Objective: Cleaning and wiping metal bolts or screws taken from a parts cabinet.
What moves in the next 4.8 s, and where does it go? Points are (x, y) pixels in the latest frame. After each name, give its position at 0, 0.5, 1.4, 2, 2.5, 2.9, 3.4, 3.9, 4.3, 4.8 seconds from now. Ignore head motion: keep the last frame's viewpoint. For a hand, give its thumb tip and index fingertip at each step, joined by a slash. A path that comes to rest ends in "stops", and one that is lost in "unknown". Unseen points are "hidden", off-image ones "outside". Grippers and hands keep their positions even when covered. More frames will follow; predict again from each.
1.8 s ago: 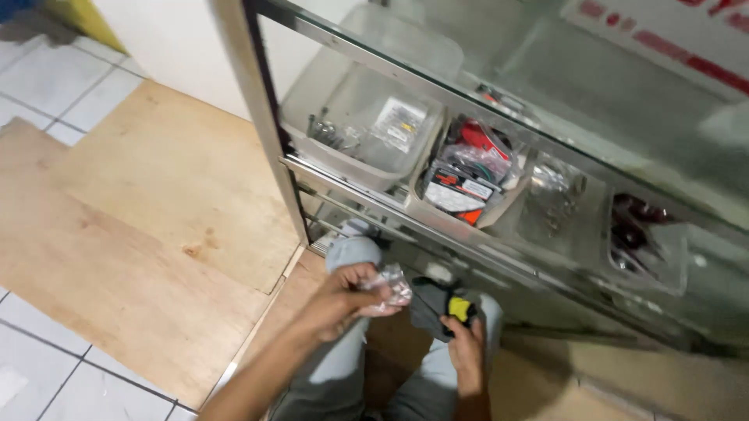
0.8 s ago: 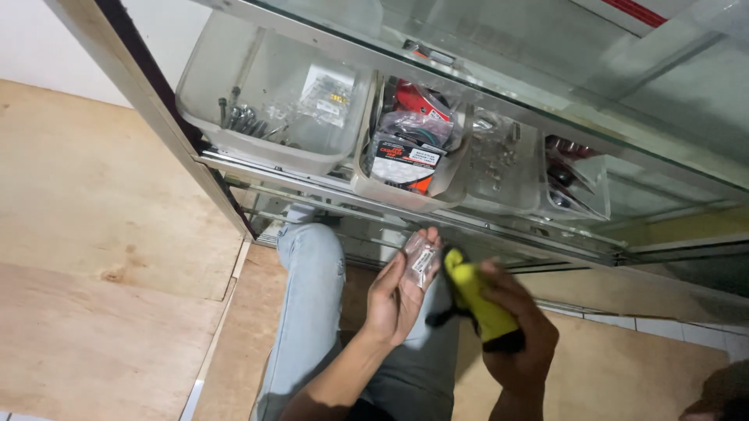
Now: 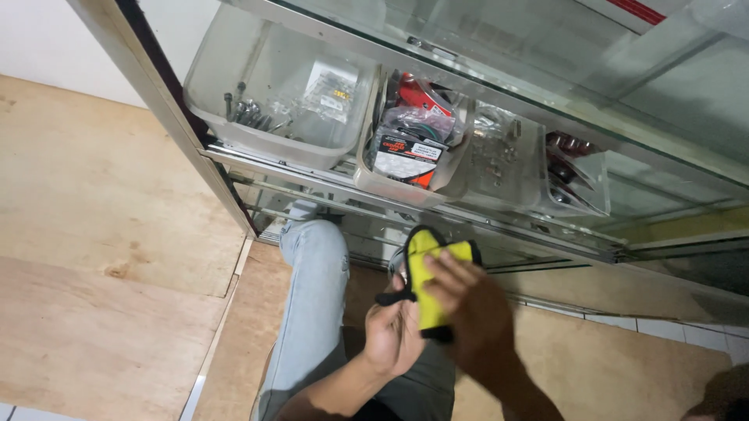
yellow cloth with black trim: (435, 278) (463, 282) (412, 286) (413, 276) (467, 289) (402, 313) (423, 279) (476, 298) (405, 310) (417, 269)
small clear bag of silver bolts: (398, 264) (415, 274) hidden hidden (402, 268) (393, 261) (398, 264) (404, 267) (394, 261) (402, 266)
left hand: (396, 294)/(413, 261) (395, 275)/(418, 245) (382, 269)/(407, 240) (384, 278)/(404, 256) (381, 268)/(401, 235) (370, 264)/(392, 235) (395, 294)/(408, 248) (383, 267)/(405, 236) (369, 271)/(390, 237) (390, 283)/(405, 255)
right hand: (439, 306)/(434, 284) (467, 306)/(470, 280) (407, 316)/(404, 293) (405, 308)/(405, 282) (463, 306)/(472, 285) (409, 334)/(406, 312) (429, 313)/(422, 286) (481, 316)/(488, 291) (407, 337)/(402, 315) (411, 297)/(413, 279)

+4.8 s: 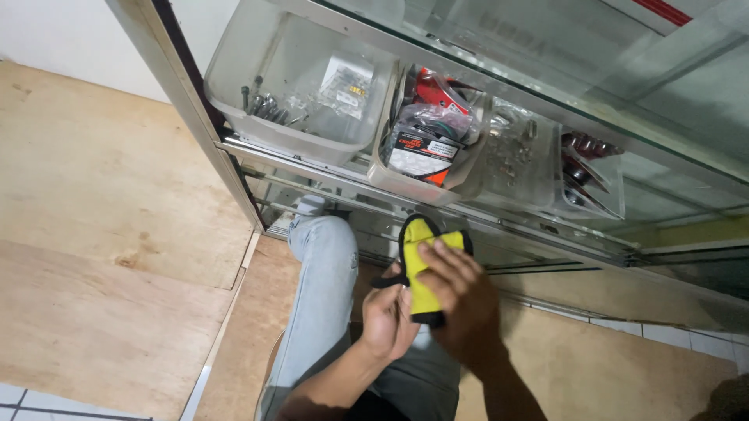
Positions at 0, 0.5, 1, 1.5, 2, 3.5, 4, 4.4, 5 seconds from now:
yellow cloth with black trim: (427, 264) (478, 293) (456, 304) (413, 306) (424, 270) (445, 316) (445, 286) (448, 270) (424, 307)
small clear bag of silver bolts: (412, 261) (419, 266) (412, 271) (415, 254) hidden (436, 295) (413, 272) (414, 256) (410, 255)
left hand: (399, 278)/(414, 250) (399, 260)/(426, 239) (392, 268)/(416, 239) (383, 257)/(416, 232) (393, 282)/(417, 258) (416, 292)/(452, 272) (406, 258)/(420, 236) (400, 254)/(423, 236) (395, 248)/(415, 232)
right hand: (421, 292)/(424, 274) (478, 332)/(483, 292) (463, 316)/(457, 292) (424, 336)/(401, 298) (429, 294)/(421, 272) (459, 331)/(461, 290) (436, 300)/(438, 280) (444, 287)/(447, 275) (432, 323)/(429, 306)

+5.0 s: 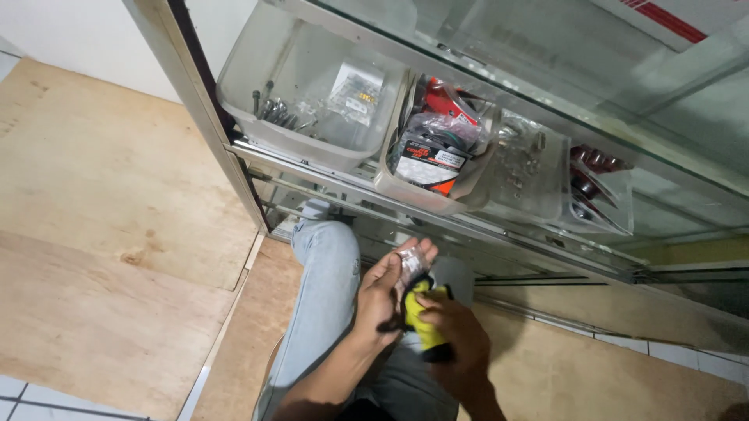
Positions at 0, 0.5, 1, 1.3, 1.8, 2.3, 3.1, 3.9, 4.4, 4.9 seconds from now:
yellow cloth with black trim: (423, 316) (426, 297) (449, 276) (425, 314) (445, 277) (439, 324) (418, 277) (414, 258) (395, 260) (377, 263)
small clear bag of silver bolts: (411, 263) (414, 256) (416, 261) (417, 263) (420, 268) (423, 273) (457, 261) hidden hidden hidden
left hand: (395, 255)/(416, 240) (394, 259)/(415, 238) (413, 272)/(432, 246) (396, 260)/(417, 240) (418, 290)/(428, 259) (408, 261)/(427, 244) (462, 265)/(468, 236) (559, 143)/(558, 133) (560, 239)/(589, 225) outside
right hand: (430, 332)/(427, 315) (417, 320)/(415, 303) (452, 299)/(452, 281) (422, 329)/(420, 314) (443, 306)/(446, 284) (444, 335)/(442, 324) (405, 273)/(416, 257) (409, 262)/(417, 250) (408, 260)/(410, 247) (381, 271)/(383, 254)

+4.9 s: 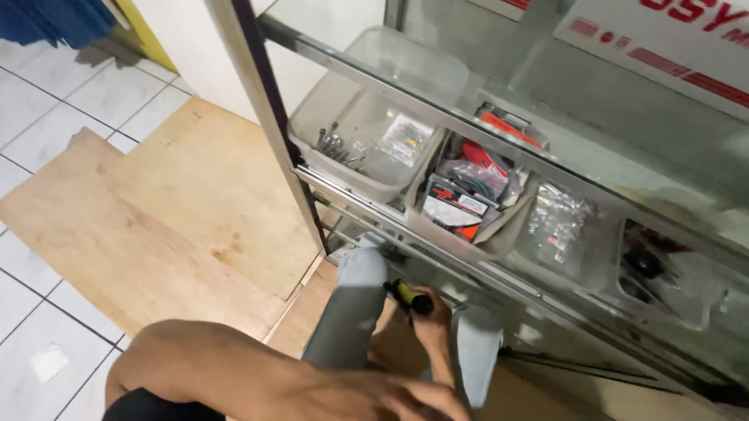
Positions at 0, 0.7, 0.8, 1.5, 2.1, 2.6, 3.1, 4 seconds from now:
yellow cloth with black trim: (408, 297) (402, 300) (403, 298) (415, 306) (514, 354) (489, 348) (461, 361) (508, 354)
small clear bag of gold bolts: (404, 138) (390, 175) (387, 184) (369, 232) (449, 312) (444, 325) (449, 331) (457, 343)
left hand: outside (399, 165)/(390, 137) (400, 138)/(397, 125) (352, 248)/(356, 205) (439, 318)/(459, 279) (436, 325)/(459, 300) (432, 322)/(464, 315) (438, 322)/(469, 317)
right hand: (411, 306)/(416, 290) (406, 306)/(409, 292) (409, 306)/(412, 291) (417, 314)/(420, 296) (517, 378)/(532, 364) (473, 368)/(477, 357) (453, 385)/(450, 373) (502, 370)/(510, 356)

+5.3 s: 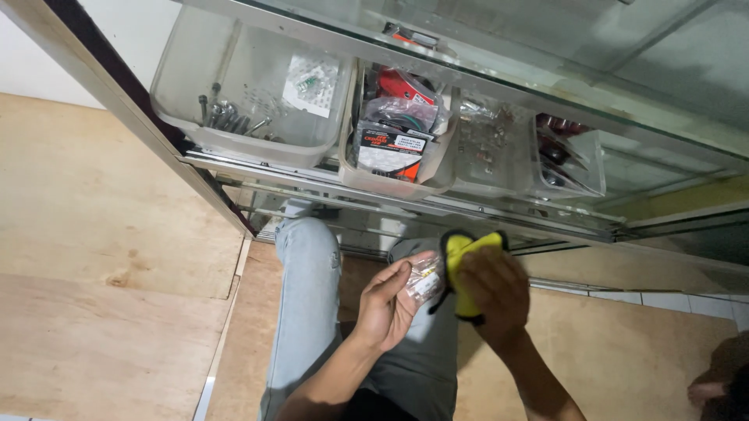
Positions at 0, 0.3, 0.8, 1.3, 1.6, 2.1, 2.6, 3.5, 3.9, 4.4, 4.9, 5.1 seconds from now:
yellow cloth with black trim: (468, 269) (410, 328) (482, 276) (425, 307) (479, 276) (449, 285) (406, 306) (423, 304) (461, 318) (427, 328) (462, 286) (404, 294)
small clear bag of gold bolts: (424, 277) (424, 264) (419, 277) (433, 269) (415, 281) (408, 282) (414, 259) (421, 263) (422, 276) (424, 295) (393, 256) (397, 246)
left hand: (403, 263)/(429, 254) (403, 264)/(430, 248) (396, 266)/(424, 251) (408, 277)/(434, 266) (393, 269)/(422, 257) (386, 268)/(416, 252) (389, 268)/(414, 248) (391, 271)/(420, 256) (392, 266)/(416, 265) (404, 285)/(425, 263) (374, 262)/(390, 238) (386, 276)/(401, 245)
right hand: (457, 284)/(457, 277) (423, 351)/(415, 335) (470, 295)/(485, 277) (425, 327)/(419, 322) (471, 295)/(479, 283) (440, 306)/(432, 294) (409, 334)/(403, 323) (419, 327)/(411, 315) (468, 322)/(463, 259) (433, 326)/(423, 294) (462, 306)/(478, 286) (406, 321)/(399, 300)

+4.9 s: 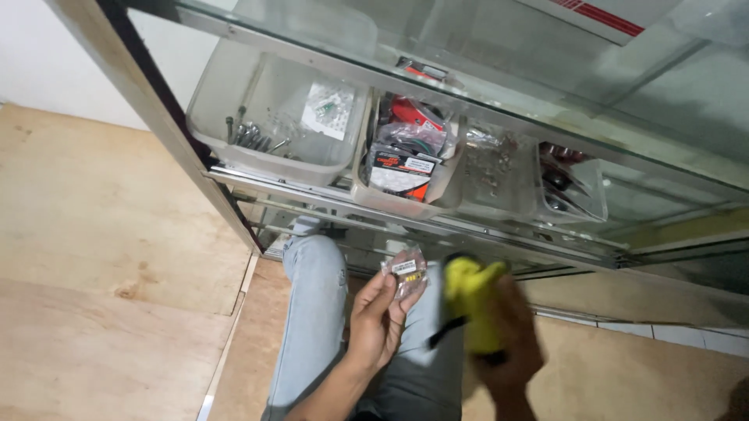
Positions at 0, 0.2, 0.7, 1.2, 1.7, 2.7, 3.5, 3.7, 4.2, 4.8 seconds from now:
yellow cloth with black trim: (475, 304) (417, 310) (449, 315) (476, 274) (416, 317) (467, 280) (475, 280) (423, 324) (488, 291) (498, 279)
small clear bag of gold bolts: (407, 274) (412, 263) (410, 275) (429, 286) (427, 288) (425, 292) (425, 289) (427, 277) (422, 292) (433, 295)
left hand: (389, 278)/(404, 256) (401, 291)/(415, 263) (413, 302)/(415, 265) (426, 302)/(428, 266) (416, 316)/(419, 300) (420, 313)/(426, 281) (418, 309)/(427, 273) (416, 311)/(425, 275) (412, 314)/(423, 275) (423, 319)/(439, 278)
right hand: (475, 323)/(491, 304) (419, 337)/(413, 316) (455, 327)/(461, 313) (470, 295)/(471, 276) (413, 336)/(406, 326) (459, 302)/(454, 288) (468, 299)/(467, 286) (431, 350)/(426, 338) (478, 310)/(485, 294) (486, 297)/(487, 281)

